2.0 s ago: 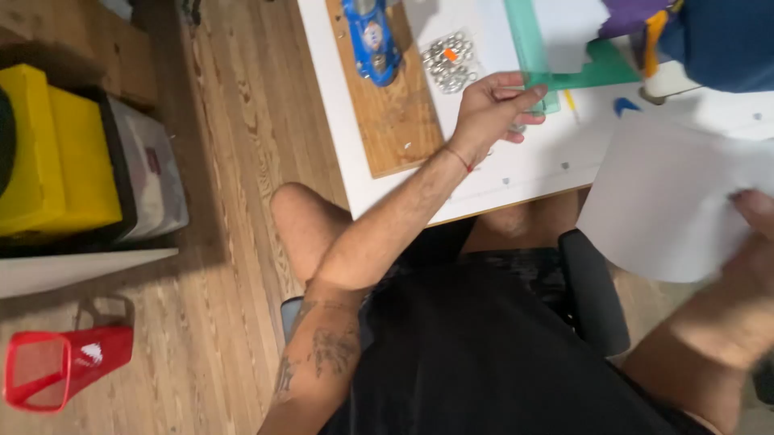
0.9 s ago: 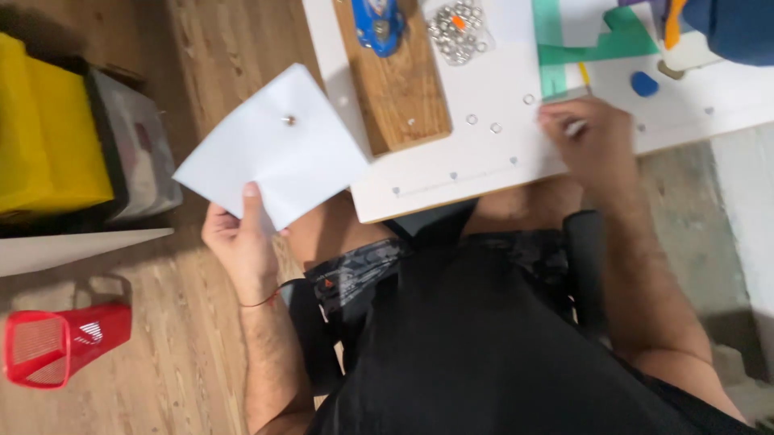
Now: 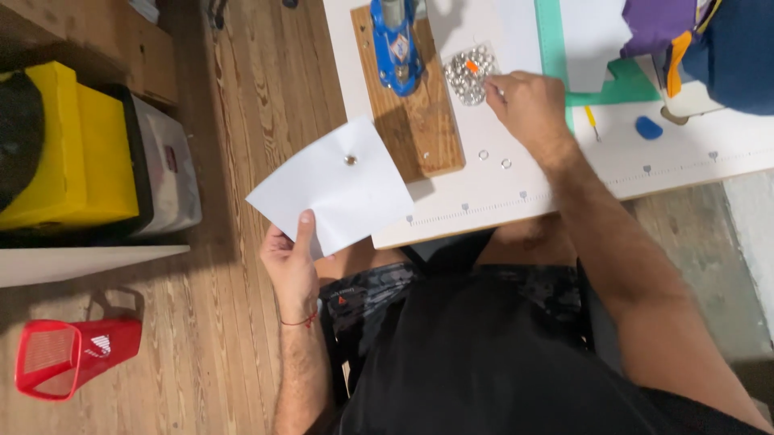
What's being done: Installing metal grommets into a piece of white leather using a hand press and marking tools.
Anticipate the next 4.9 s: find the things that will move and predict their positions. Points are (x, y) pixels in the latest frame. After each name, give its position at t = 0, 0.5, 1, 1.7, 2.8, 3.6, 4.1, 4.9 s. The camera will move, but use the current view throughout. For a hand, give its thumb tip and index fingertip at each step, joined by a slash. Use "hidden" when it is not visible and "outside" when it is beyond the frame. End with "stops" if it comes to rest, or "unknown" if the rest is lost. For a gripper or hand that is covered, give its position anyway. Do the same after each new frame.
white leather piece: (331, 187) (348, 190) (388, 188) (411, 168) (433, 180) (432, 187) (440, 189) (446, 192)
left hand: (308, 215)/(311, 217) (322, 218)/(325, 221) (349, 212)/(350, 203) (374, 184)/(373, 192) (441, 200)/(423, 175) (435, 206)/(413, 178) (432, 211)/(418, 193) (447, 221)/(441, 222)
right hand: (490, 81)/(488, 91) (485, 87)/(486, 80) (517, 106)/(513, 115) (480, 169)/(465, 174) (449, 196)/(444, 186) (452, 205)/(442, 191) (454, 213)/(447, 176) (455, 213)/(453, 196)

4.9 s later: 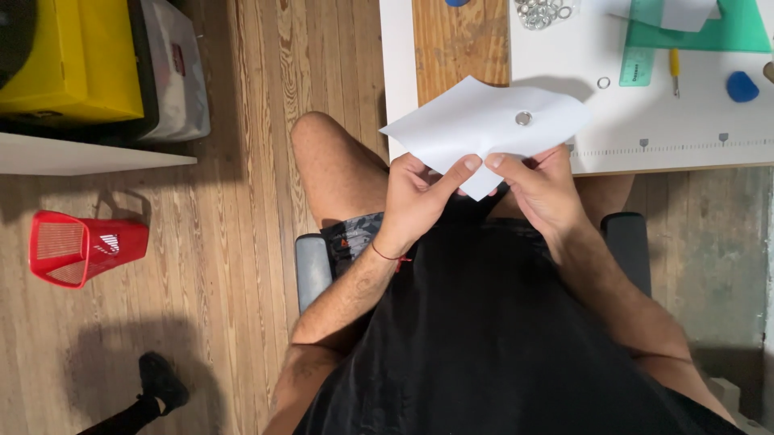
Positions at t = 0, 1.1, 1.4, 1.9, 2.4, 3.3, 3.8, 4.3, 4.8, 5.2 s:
white leather piece: (484, 127) (482, 128) (488, 125) (489, 127) (485, 94) (481, 58) (455, 59) (444, 75) (432, 83) (425, 88)
yellow seam ripper: (675, 69) (675, 69) (675, 69) (675, 69) (675, 69) (675, 69) (675, 69) (554, 88) (466, 102) (465, 110)
left hand: (481, 161)/(473, 161) (475, 158)/(470, 132) (479, 152)/(473, 123) (473, 149)/(465, 118) (458, 122)/(443, 104) (444, 83)/(456, 86) (429, 97)/(407, 128) (416, 99)/(406, 125) (405, 98)/(414, 93) (403, 111)/(407, 108)
right hand: (488, 154)/(489, 134) (492, 147)/(492, 135) (499, 138)/(508, 114) (493, 135)/(510, 89) (482, 106)/(493, 83) (490, 80)/(511, 46) (675, 72)/(697, 61) (552, 98)/(538, 113) (461, 102)/(457, 100) (463, 107)/(457, 107)

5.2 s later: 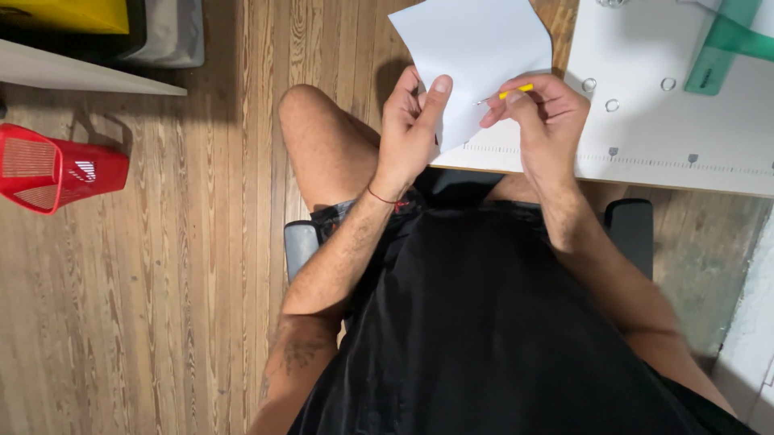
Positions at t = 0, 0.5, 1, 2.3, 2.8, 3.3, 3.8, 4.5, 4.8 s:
white leather piece: (472, 60) (474, 58) (474, 59) (471, 70) (510, 77) (528, 72) (546, 81) (535, 86) (532, 86)
yellow seam ripper: (510, 93) (506, 94) (505, 96) (569, 98) (599, 142) (542, 151) (556, 151) (548, 147) (543, 149)
left hand: (442, 84)/(446, 81) (445, 82)/(446, 85) (448, 84)/(449, 83) (458, 97)/(445, 84) (483, 117)/(471, 96) (528, 119)/(526, 119) (538, 122)/(542, 127) (532, 132)/(540, 135) (532, 130)/(535, 127)
right hand: (509, 89)/(501, 88) (502, 90)/(496, 88) (501, 93)/(494, 91) (560, 95)/(566, 95) (586, 153)/(603, 128) (529, 157)/(529, 144) (540, 158)/(540, 145) (539, 152)/(539, 140) (534, 154)/(533, 140)

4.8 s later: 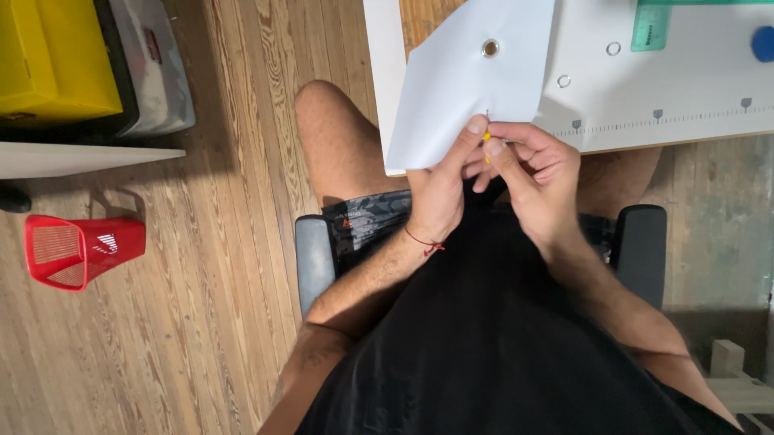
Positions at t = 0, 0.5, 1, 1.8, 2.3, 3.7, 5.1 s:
white leather piece: (472, 80) (474, 100) (504, 108) (642, 52) outside (545, 86) (462, 104)
yellow seam ripper: (487, 137) (661, 79) (751, 48) stops
left hand: (481, 120)/(486, 117) (435, 110)/(441, 110) (432, 130)/(462, 109) (460, 138)/(482, 131) (652, 97)/(693, 85) (471, 122)/(457, 84) (415, 137)/(403, 119)
right hand: (490, 143)/(487, 130) (677, 73)/(678, 59) (535, 115)/(528, 110) (688, 37)/(686, 9) outside (542, 112)/(568, 48) (448, 127)/(469, 85)

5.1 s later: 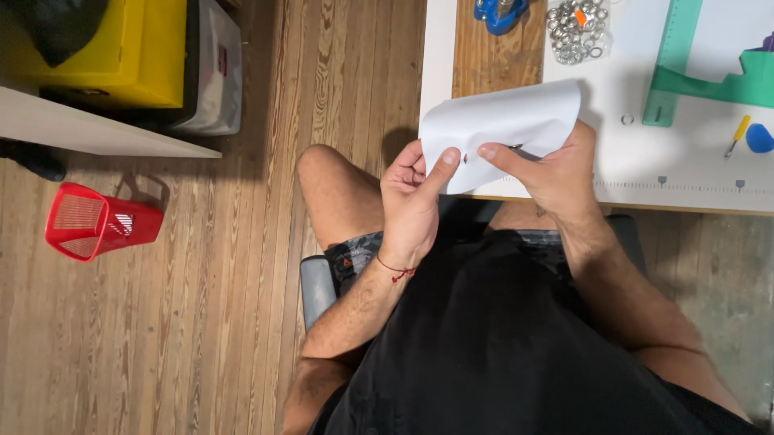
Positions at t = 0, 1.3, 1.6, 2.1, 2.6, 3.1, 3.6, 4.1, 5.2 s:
white leather piece: (498, 133) (504, 135) (507, 127) (534, 143) (513, 136) (509, 142) (520, 148) (536, 160) (486, 162)
metal grommet: hidden hidden hidden hidden hidden hidden hidden (518, 180) (476, 160)
left hand: (455, 152)/(447, 138) (499, 161)/(483, 138) (504, 163)/(484, 140) (513, 156)/(499, 131) (499, 154)/(482, 122) (506, 167)/(471, 126) (503, 170)/(479, 133) (506, 179)/(494, 144) (472, 156)/(485, 115)
right hand: (483, 150)/(506, 119) (603, 202)/(515, 163) (523, 156)/(529, 140) (532, 153)/(533, 136) (528, 148)/(525, 137) (534, 142)/(522, 142) (523, 170)/(523, 146) (521, 176)/(550, 142) (500, 150)/(488, 13)

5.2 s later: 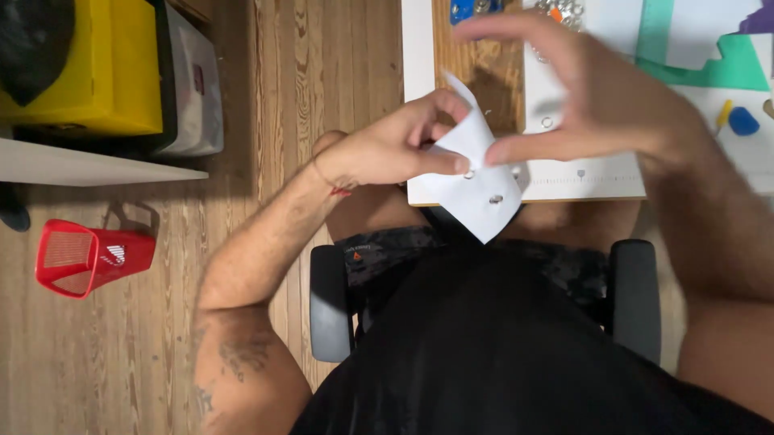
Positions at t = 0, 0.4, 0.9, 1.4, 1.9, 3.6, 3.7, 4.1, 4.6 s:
white leather piece: (478, 175) (496, 192) (519, 194) (525, 169) (523, 158) (521, 25) (524, 21) (525, 26) (519, 23)
metal grommet: (468, 174) (482, 182) (481, 173) (491, 148) (488, 133) hidden hidden hidden hidden
left hand: (463, 170)/(472, 128) (484, 180)/(457, 125) (484, 168)/(470, 115) (483, 148)/(466, 121) (480, 125)/(457, 104) (488, 5)/outside stops
right hand: (491, 166)/(467, 30) (486, 186)/(462, 125) (482, 179)/(500, 169) (491, 160)/(517, 149) (493, 141)/(507, 136) unknown

